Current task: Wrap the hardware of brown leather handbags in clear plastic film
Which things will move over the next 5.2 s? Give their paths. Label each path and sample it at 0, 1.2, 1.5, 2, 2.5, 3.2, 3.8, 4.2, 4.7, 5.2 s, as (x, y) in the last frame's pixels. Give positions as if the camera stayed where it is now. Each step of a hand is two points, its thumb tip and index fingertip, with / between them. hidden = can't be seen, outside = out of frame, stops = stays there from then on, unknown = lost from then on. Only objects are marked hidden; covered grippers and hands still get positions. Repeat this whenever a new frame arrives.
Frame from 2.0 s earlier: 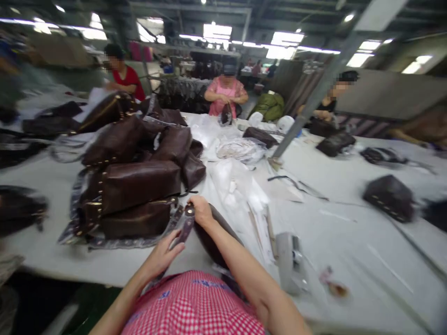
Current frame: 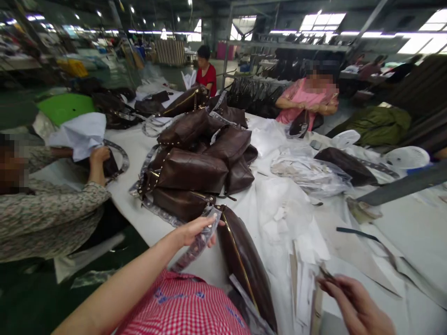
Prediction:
brown leather handbag with plastic-sleeved studded strap: (243, 262) (224, 246) (220, 244) (219, 241) (219, 242) (222, 245) (223, 247) (221, 248) (225, 252) (225, 252)
small thread snips: (330, 277) (220, 212) (218, 210) (216, 210) (215, 210) (215, 217) hidden hidden hidden hidden
left hand: (216, 216)/(222, 226) (209, 222)/(211, 233) (207, 220)/(209, 231) (205, 218)/(210, 227) (206, 219)/(211, 228) (210, 224)/(208, 234) (209, 228)/(207, 234) (208, 228)/(207, 233) (209, 230)/(209, 232) (209, 230)/(211, 233)
right hand: (312, 280)/(311, 275) (219, 209)/(223, 213) (214, 208)/(220, 212) (214, 207)/(219, 212) (212, 207)/(218, 211) (212, 217)/(218, 221) (211, 217)/(218, 222) (206, 218)/(215, 221) (215, 215)/(222, 219) (210, 218)/(217, 221)

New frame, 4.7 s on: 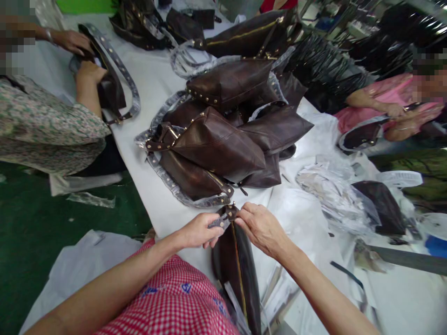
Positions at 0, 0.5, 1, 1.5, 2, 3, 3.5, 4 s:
brown leather handbag with plastic-sleeved studded strap: (235, 270) (234, 269) (237, 275) (247, 264) (247, 286) (239, 267) (235, 272) (240, 272)
left hand: (221, 232)/(220, 233) (221, 232)/(222, 235) (221, 231)/(220, 232) (226, 227)/(215, 224) (227, 237)/(219, 226) (208, 215)/(201, 220) unknown
right hand: (235, 219)/(238, 223) (227, 220)/(232, 223) (231, 221)/(237, 223) outside outside (207, 209)/(205, 205) (205, 225)/(202, 211) (200, 216)/(198, 214)

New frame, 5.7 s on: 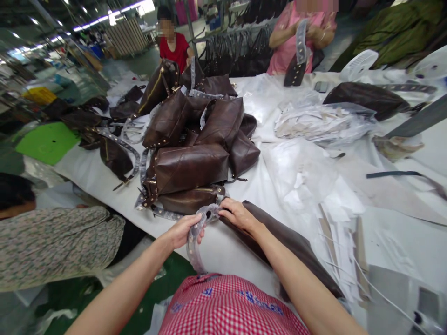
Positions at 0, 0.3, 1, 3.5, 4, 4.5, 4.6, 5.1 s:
brown leather handbag with plastic-sleeved studded strap: (279, 248) (285, 247) (276, 234) (307, 259) (310, 276) (317, 283) (315, 283) (316, 287)
left hand: (202, 215)/(203, 227) (209, 211)/(212, 222) (230, 187)/(231, 185) (319, 328)/(292, 310) outside/(306, 328) outside/(306, 334) outside/(300, 329) outside
right hand: (218, 212)/(219, 214) (220, 209)/(220, 211) (240, 254)/(235, 249) outside unknown

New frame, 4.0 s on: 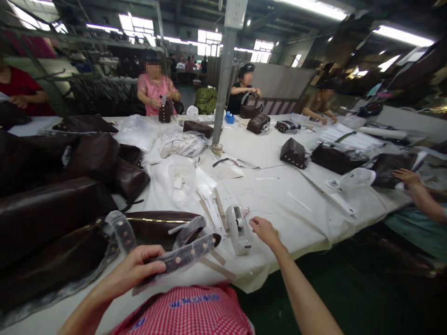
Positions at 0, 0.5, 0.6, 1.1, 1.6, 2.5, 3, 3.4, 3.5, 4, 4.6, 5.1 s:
brown leather handbag with plastic-sleeved studded strap: (157, 233) (167, 236) (165, 236) (163, 238) (160, 239) (155, 246) (147, 250) (148, 246) (149, 246) (144, 236) (145, 234) (132, 243)
left hand: (172, 262)/(163, 269) (166, 271)/(165, 274) (164, 272)/(163, 274) (165, 278)/(165, 278) (174, 268)/(173, 276) (142, 328)/outside outside outside outside/(135, 322) (179, 242)/(186, 242) (155, 246)/(163, 254) (151, 226)/(162, 240)

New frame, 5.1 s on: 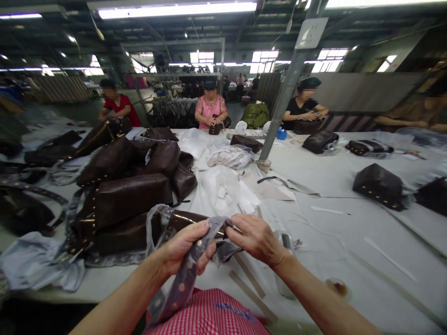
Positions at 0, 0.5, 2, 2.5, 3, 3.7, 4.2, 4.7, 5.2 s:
brown leather handbag with plastic-sleeved studded strap: (192, 233) (186, 232) (190, 231) (194, 231) (190, 230) (190, 231) (188, 228) (187, 225) (188, 223)
left hand: (210, 224)/(216, 239) (224, 224)/(221, 224) (211, 240)/(210, 246) (209, 251)/(208, 254) (205, 247)/(207, 251) (208, 250)/(212, 251) (205, 249)/(206, 251) (206, 235)/(206, 238) (203, 224)/(203, 229)

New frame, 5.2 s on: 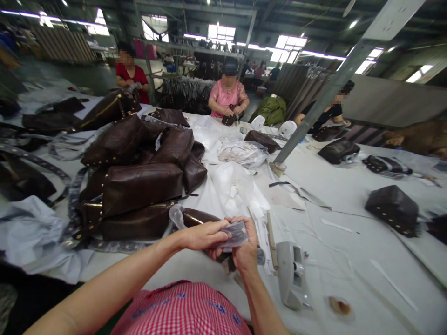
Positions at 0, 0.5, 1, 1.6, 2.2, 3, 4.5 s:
brown leather handbag with plastic-sleeved studded strap: (211, 231) (211, 240) (208, 237) (203, 234) (212, 228) (226, 248) (232, 256)
left hand: (232, 238)/(229, 241) (230, 224)/(227, 228) (225, 214)/(223, 219) (213, 208)/(216, 213) (209, 207)/(210, 212) (219, 231)/(218, 236) (235, 270)/(235, 274)
right hand: (233, 232)/(237, 224) (231, 219)/(235, 214) (233, 211)/(234, 206) (225, 204)/(228, 200) (217, 201)/(213, 201) (255, 267)/(255, 270) (234, 277)/(229, 276)

